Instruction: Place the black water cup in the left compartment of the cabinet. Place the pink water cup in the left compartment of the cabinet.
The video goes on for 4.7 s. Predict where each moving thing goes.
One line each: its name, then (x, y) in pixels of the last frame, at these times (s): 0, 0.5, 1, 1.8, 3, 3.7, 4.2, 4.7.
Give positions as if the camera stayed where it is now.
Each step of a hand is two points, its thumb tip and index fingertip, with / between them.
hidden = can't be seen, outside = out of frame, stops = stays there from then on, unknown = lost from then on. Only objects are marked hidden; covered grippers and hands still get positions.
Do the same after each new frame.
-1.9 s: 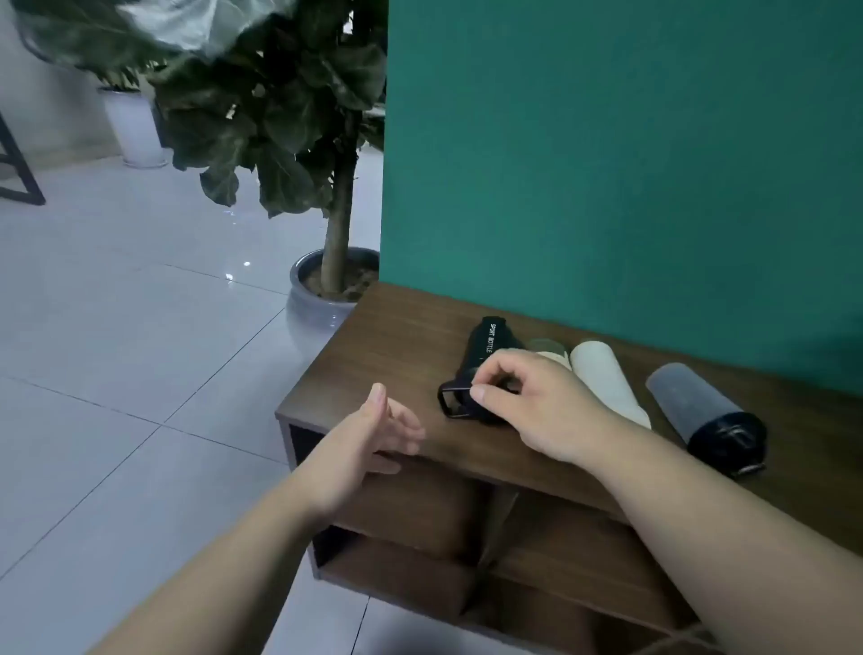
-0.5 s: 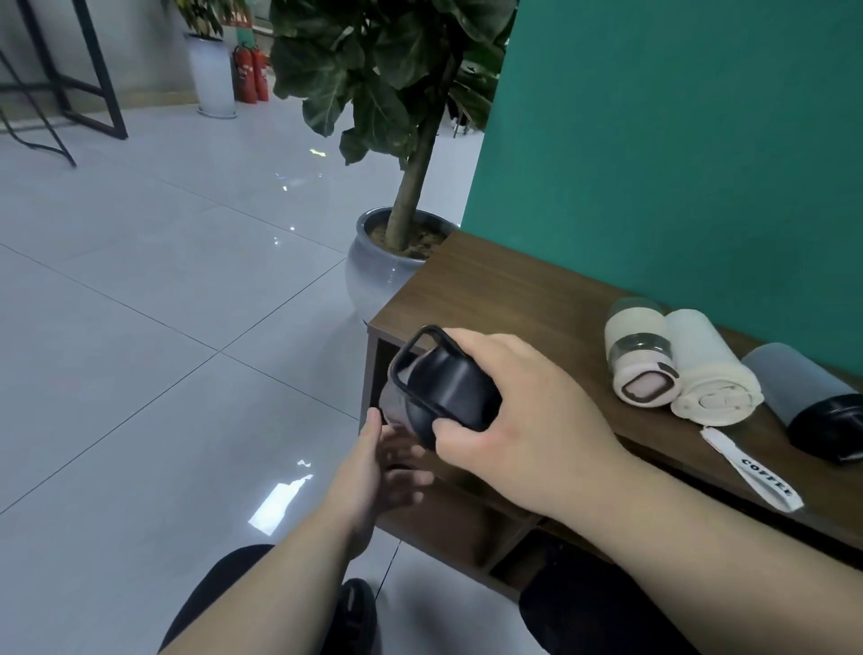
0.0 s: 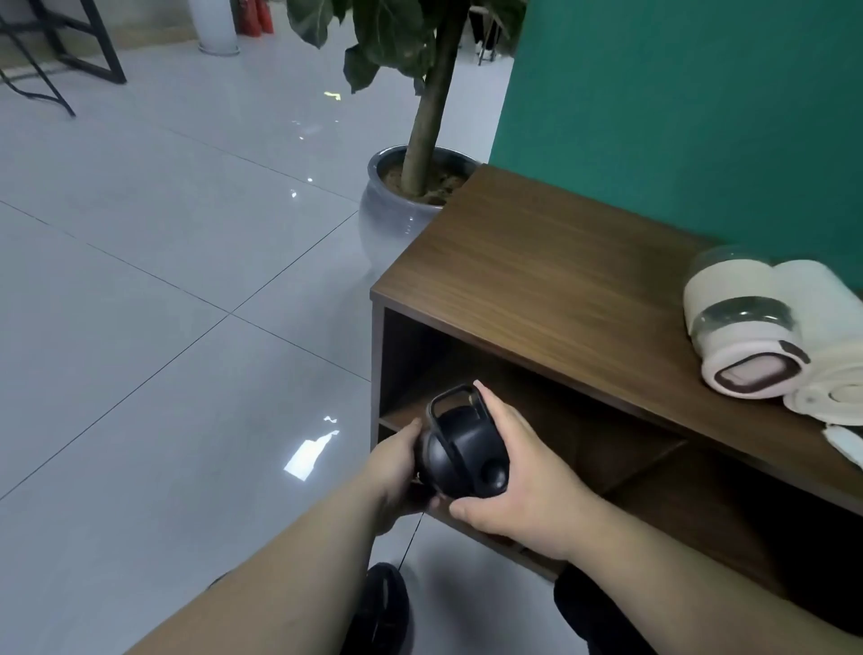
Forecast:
black sports bottle: (458, 452) (459, 394) (444, 394) (441, 389) (453, 393) stops
pink-lidded glass cup: (739, 321) (739, 321) (739, 321) (739, 321) (739, 321) (739, 321) (718, 303) (584, 450)
left hand: (432, 424)/(452, 450) (411, 427)/(426, 418) (438, 438)/(435, 414) (421, 438)/(427, 412) (410, 460)/(414, 439) (528, 468)/(526, 439) (524, 467)/(526, 463) (539, 518)/(531, 395)
right hand: (448, 512)/(468, 383) (446, 420)/(467, 384) (424, 412)/(453, 370) (418, 407)/(468, 367) (466, 453)/(516, 415) (731, 387)/(807, 335) (701, 357)/(734, 306) (678, 477)/(698, 396)

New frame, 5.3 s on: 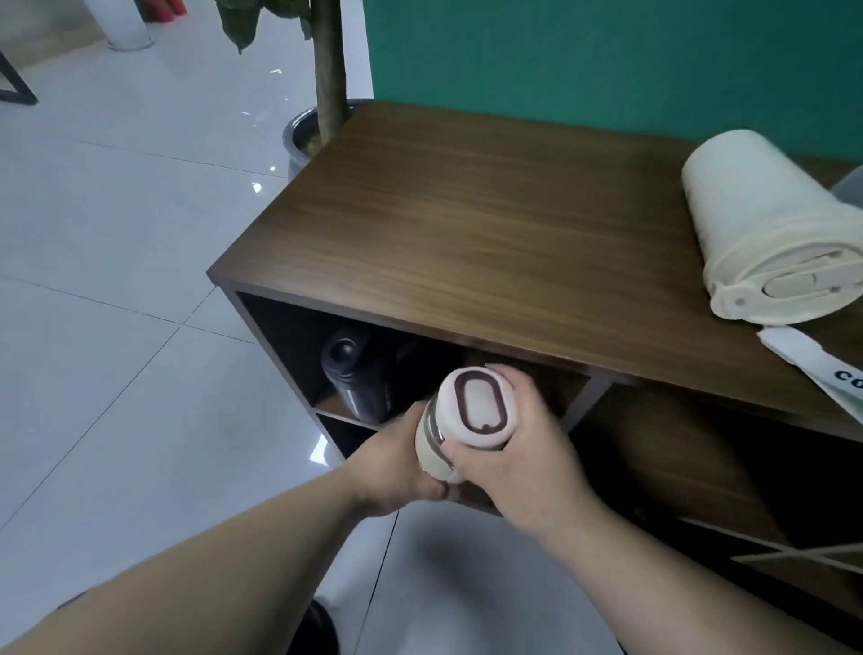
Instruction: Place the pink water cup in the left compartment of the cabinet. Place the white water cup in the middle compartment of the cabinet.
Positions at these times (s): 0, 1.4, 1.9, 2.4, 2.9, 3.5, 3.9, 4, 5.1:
pink-lidded glass cup: (461, 421) (471, 394) stops
white coffee tumbler with strap: (771, 227) (771, 227) (771, 227) (771, 227) (771, 227) (735, 207) (779, 379) (784, 433) (642, 444)
left hand: (459, 492)/(459, 411) (466, 440)/(441, 384) (463, 441)/(440, 387) (459, 487)/(445, 397) (485, 495)/(479, 464) (529, 460)/(537, 450) (578, 490)/(542, 358) (602, 539)/(555, 362) (642, 504)/(611, 449)
right hand: (436, 454)/(470, 373) (444, 404)/(474, 367) (447, 402)/(480, 368) (462, 447)/(526, 371) (688, 423)/(699, 392) (694, 244)/(829, 183) outside outside (655, 471)/(701, 413)

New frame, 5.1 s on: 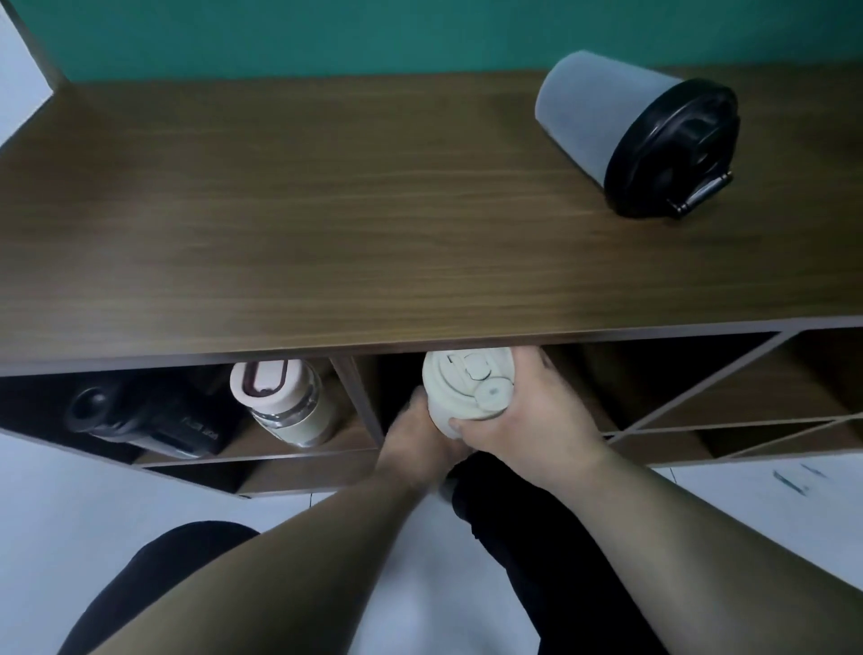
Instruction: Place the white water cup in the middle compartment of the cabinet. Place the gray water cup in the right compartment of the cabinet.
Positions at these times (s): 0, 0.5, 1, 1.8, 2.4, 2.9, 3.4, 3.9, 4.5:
gray shaker cup with black lid: (636, 134) (636, 134) (636, 134) (636, 134) (621, 114) (590, 204) (645, 492) (616, 405) (585, 393)
left hand: (483, 442)/(455, 398) (457, 422)/(448, 376) (469, 433)/(442, 379) (468, 483)/(452, 431) (465, 486)/(463, 463) (478, 469)/(483, 453) (586, 570)/(548, 403) (627, 471)/(567, 394) (572, 426)/(561, 387)
right hand: (451, 420)/(488, 347) (440, 408)/(483, 342) (434, 407)/(492, 345) (547, 450)/(530, 385) (594, 149)/(810, 33) (600, 245)/(735, 134) (716, 590)/(678, 404) (601, 434)/(678, 342) (577, 423)/(601, 345)

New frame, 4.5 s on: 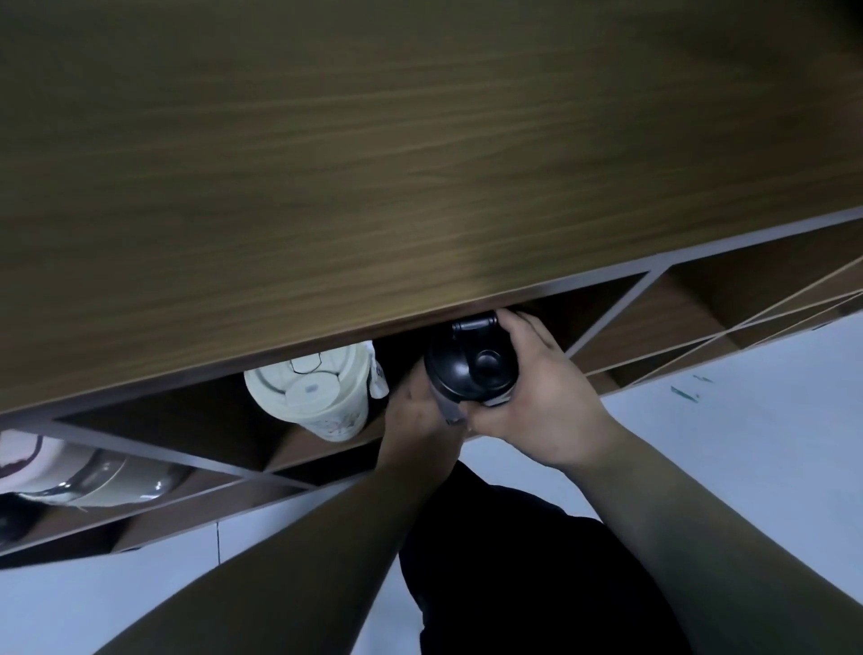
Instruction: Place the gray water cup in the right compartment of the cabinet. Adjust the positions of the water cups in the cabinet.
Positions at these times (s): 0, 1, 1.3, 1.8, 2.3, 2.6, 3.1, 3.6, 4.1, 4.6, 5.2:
gray shaker cup with black lid: (469, 367) (473, 360) (474, 360) (474, 358) (484, 350) stops
left hand: (469, 401)/(452, 359) (462, 398)/(428, 350) (478, 407)/(430, 345) (473, 396)/(447, 357) (479, 430)/(442, 364) (409, 526)/(404, 463) (323, 488)/(250, 382) (322, 472)/(271, 349) (319, 474)/(277, 353) (296, 545)/(271, 426) (6, 573)/outside
right hand: (459, 407)/(478, 310) (458, 397)/(484, 303) (463, 411)/(512, 296) (460, 398)/(502, 305) (472, 423)/(515, 304) (480, 437)/(518, 342) (296, 464)/(372, 320) (300, 442)/(339, 341) (295, 439)/(338, 346) (328, 508)/(349, 499) outside/(47, 406)

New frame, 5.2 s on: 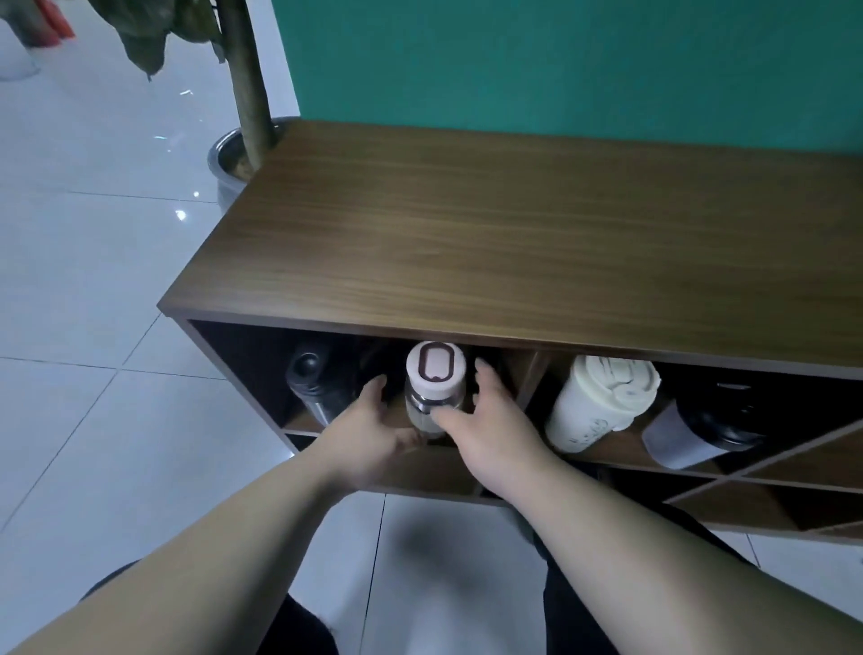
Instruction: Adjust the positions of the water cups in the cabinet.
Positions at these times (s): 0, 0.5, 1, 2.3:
left hand: (422, 437)/(380, 375) (432, 443)/(413, 377) (439, 450)/(430, 381) (304, 437)/(287, 352)
right hand: (434, 408)/(469, 353) (430, 397)/(441, 350) (430, 401)/(448, 355) (321, 416)/(347, 343)

